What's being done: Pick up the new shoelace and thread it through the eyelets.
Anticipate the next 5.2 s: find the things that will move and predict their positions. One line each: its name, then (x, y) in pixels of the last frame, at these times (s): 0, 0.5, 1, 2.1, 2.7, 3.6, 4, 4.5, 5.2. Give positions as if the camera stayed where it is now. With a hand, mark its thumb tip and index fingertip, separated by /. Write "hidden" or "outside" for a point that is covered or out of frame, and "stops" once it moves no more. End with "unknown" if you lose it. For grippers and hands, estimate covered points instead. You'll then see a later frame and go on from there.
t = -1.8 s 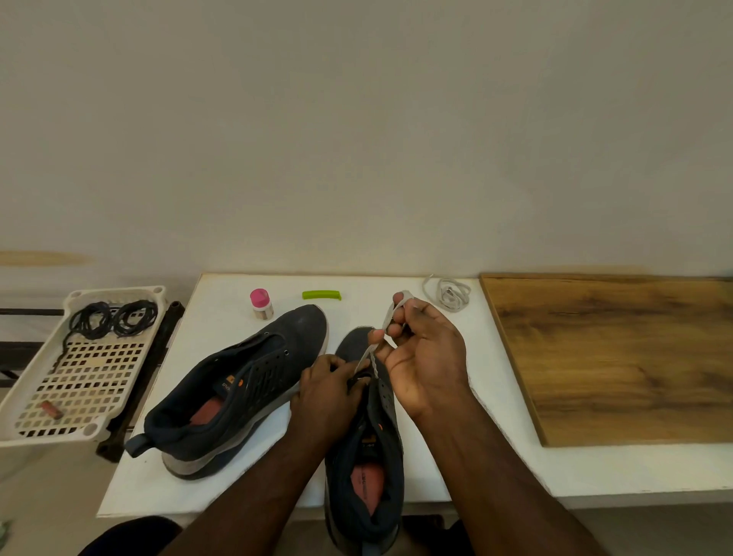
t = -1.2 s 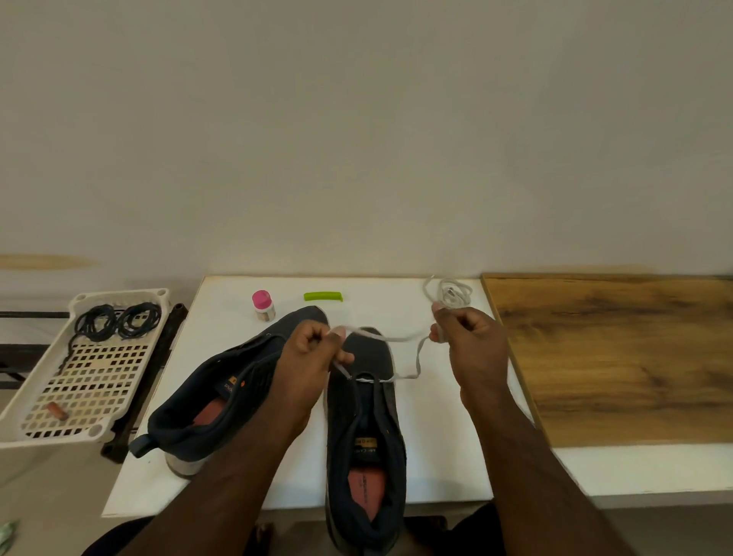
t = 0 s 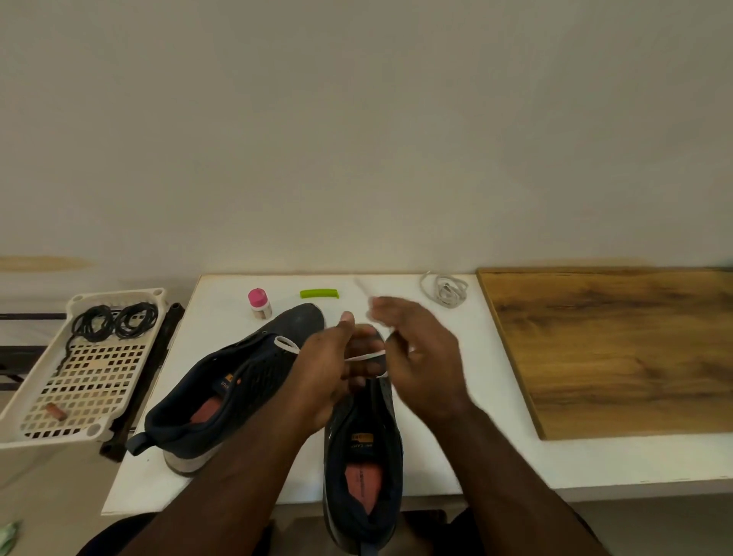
white shoelace: (364, 358) (365, 354) (366, 354) (358, 359) (333, 360) stops
left hand: (351, 319)/(376, 336) (293, 301)/(324, 300) (312, 317)/(320, 303) (369, 398)/(348, 373) (329, 385)/(340, 384) (328, 386)/(337, 382) (324, 384)/(336, 381) (324, 383)/(337, 380) (328, 378)/(333, 378)
right hand: (394, 340)/(369, 320) (447, 360)/(432, 345) (457, 375)/(441, 356) (402, 338)/(392, 332) (353, 378)/(345, 372) (349, 379)/(343, 374) (346, 378)/(343, 375) (347, 376)/(344, 374) (329, 402)/(329, 377)

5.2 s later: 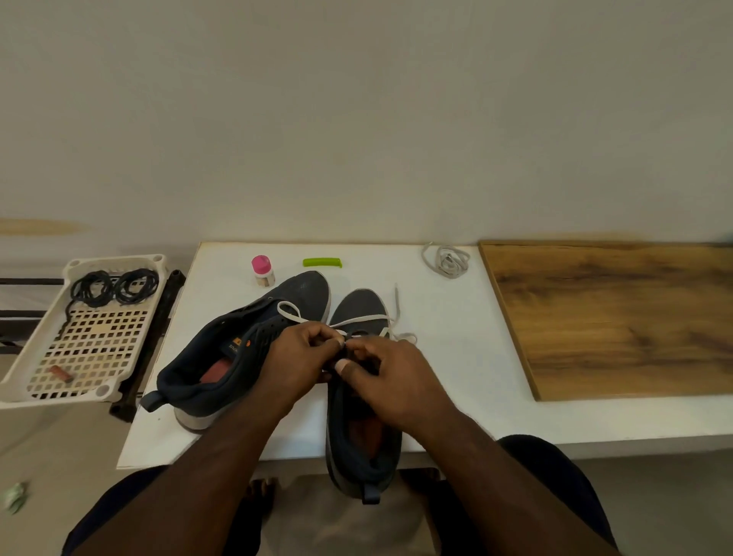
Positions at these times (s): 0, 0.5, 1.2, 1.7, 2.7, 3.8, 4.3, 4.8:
left hand: (337, 342)/(342, 342) (298, 313)/(308, 316) (299, 307)/(303, 313) (331, 344)/(330, 350) (342, 365)/(344, 345) (316, 326)/(324, 337) (337, 342)/(340, 349) (329, 343)/(334, 351)
right hand: (340, 362)/(339, 340) (341, 379)/(343, 357) (343, 379)/(340, 353) (343, 374)/(340, 354) (342, 373)/(339, 355) (340, 366)/(335, 347) (383, 343)/(369, 339) (352, 337)/(352, 336)

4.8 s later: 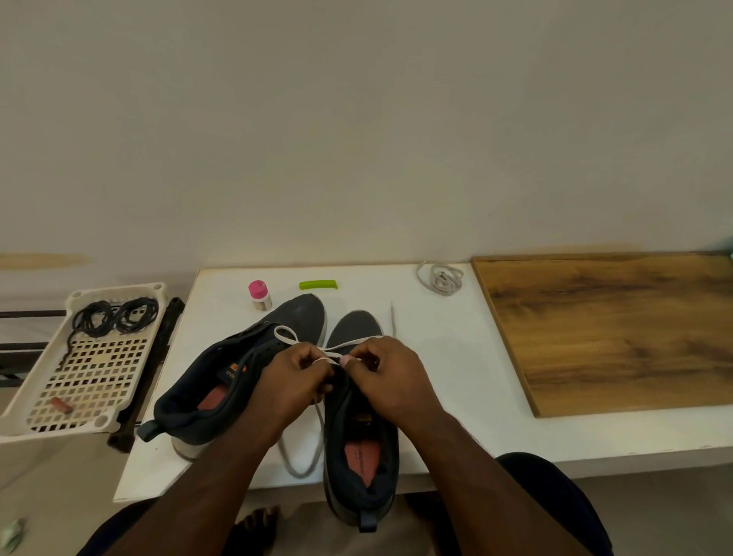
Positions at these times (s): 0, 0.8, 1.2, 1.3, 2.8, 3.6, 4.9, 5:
white shoelace: (333, 357) (337, 362) (304, 349) (298, 345) (336, 347) (336, 354) stops
left hand: (324, 366)/(329, 373) (316, 360)/(321, 366) (389, 321)/(382, 319) (399, 323)/(381, 322) (360, 364)/(365, 368) (366, 367)/(370, 369) (363, 362)/(367, 364) (363, 362)/(366, 365)
right hand: (347, 359)/(346, 358) (370, 361)/(368, 351) (350, 402)/(364, 376) (358, 385)/(369, 370) (381, 370)/(377, 371) (377, 367)/(376, 368) (379, 362)/(369, 368) (378, 357)/(372, 370)

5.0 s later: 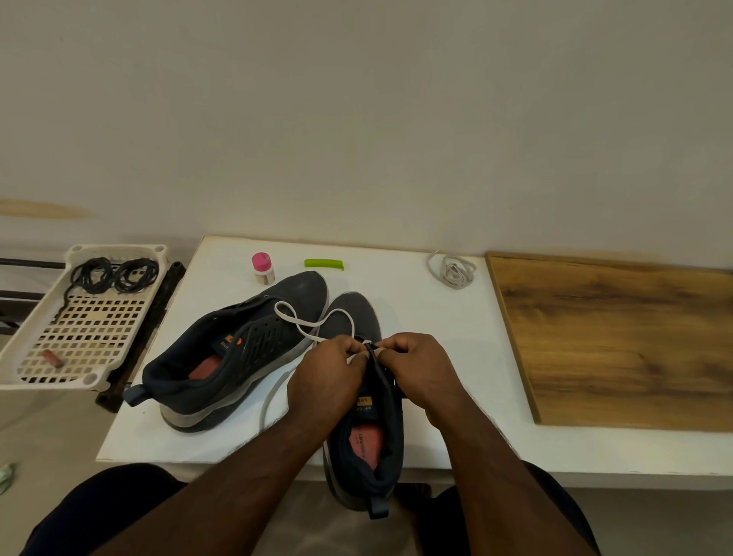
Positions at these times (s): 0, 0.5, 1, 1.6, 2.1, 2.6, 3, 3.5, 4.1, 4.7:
white shoelace: (338, 336) (338, 336) (349, 332) (347, 340) (354, 341) (355, 340) stops
left hand: (363, 348)/(366, 351) (361, 348)/(371, 353) (385, 360)/(384, 351) (368, 387)/(381, 354) (362, 381)/(380, 346) (362, 380)/(377, 347) (361, 379)/(375, 346) (361, 382)/(378, 350) (360, 379)/(376, 347) (359, 377)/(373, 346)
right hand: (379, 345)/(371, 357) (377, 352)/(371, 354) (397, 340)/(393, 342) (382, 340)/(379, 346) (389, 326)/(382, 329) (406, 315)/(400, 317) (405, 303)/(404, 309) (378, 328)/(380, 334) (397, 312)/(397, 315) (399, 309)/(397, 313)

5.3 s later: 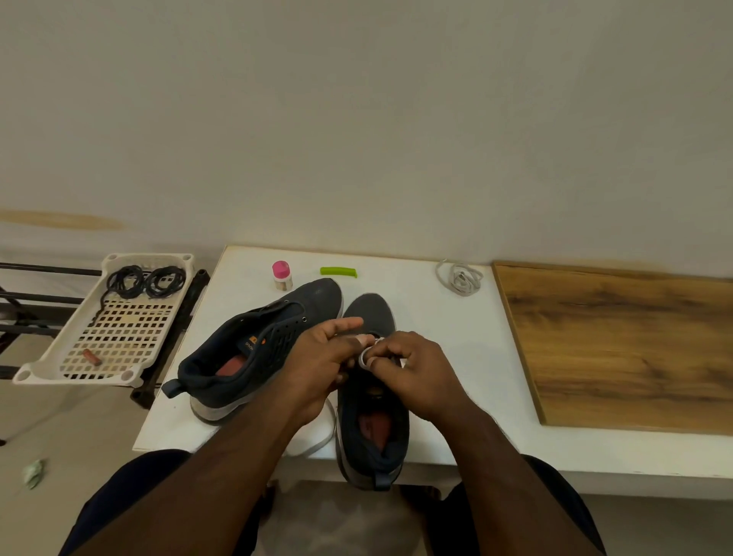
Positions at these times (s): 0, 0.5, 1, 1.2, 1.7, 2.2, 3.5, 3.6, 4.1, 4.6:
white shoelace: (369, 353) (387, 345) (388, 349) (379, 344) (373, 342) (372, 345) (360, 343) (360, 343) (360, 342) (367, 345)
left hand: (366, 340)/(365, 324) (386, 364)/(387, 353) (375, 355)/(368, 347) (375, 378)/(362, 351) (357, 362)/(357, 348) (356, 356)/(357, 355) (340, 354)/(354, 354) (342, 352)/(356, 352) (349, 343)/(358, 354) (348, 345)/(349, 352)
right hand: (371, 356)/(367, 370) (397, 319)/(392, 310) (450, 304)/(449, 281) (417, 316)/(411, 305) (400, 346)/(382, 334) (382, 351)/(374, 347) (368, 352)/(368, 351) (370, 352)/(370, 352) (380, 347)/(372, 350) (383, 346)/(381, 333)

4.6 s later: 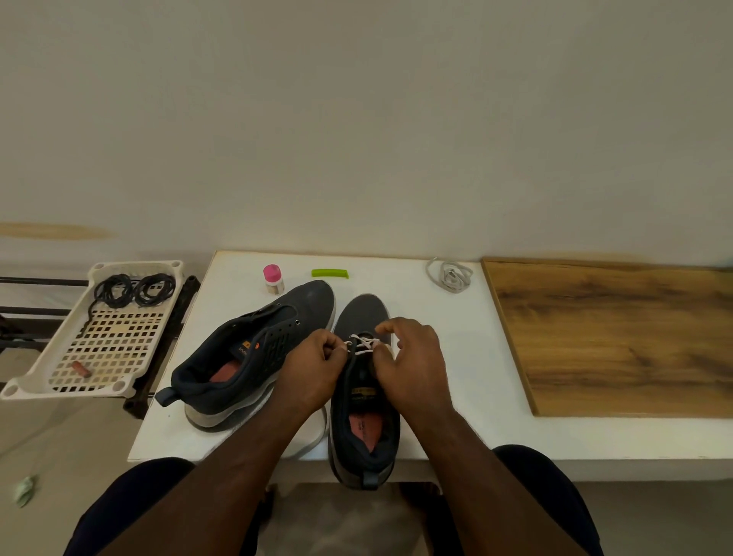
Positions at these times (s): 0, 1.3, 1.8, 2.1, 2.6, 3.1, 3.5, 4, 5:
white shoelace: (361, 345) (345, 354) (340, 349) (344, 353) (344, 351) (346, 355) (346, 354) (346, 353) (361, 342)
left hand: (342, 346)/(343, 353) (308, 316)/(312, 322) (294, 311)/(304, 324) (280, 308)/(284, 322) (327, 341)/(324, 360) (299, 391)/(291, 373) (308, 390)/(301, 369) (325, 283)/(328, 280) (372, 355)/(376, 367)
right hand: (377, 345)/(374, 333) (342, 389)/(341, 360) (340, 390)/(341, 358) (340, 387)/(342, 355) (340, 387)/(341, 357) (372, 363)/(369, 349) (395, 357)/(390, 345) (388, 359)/(386, 347) (391, 363)/(377, 361)

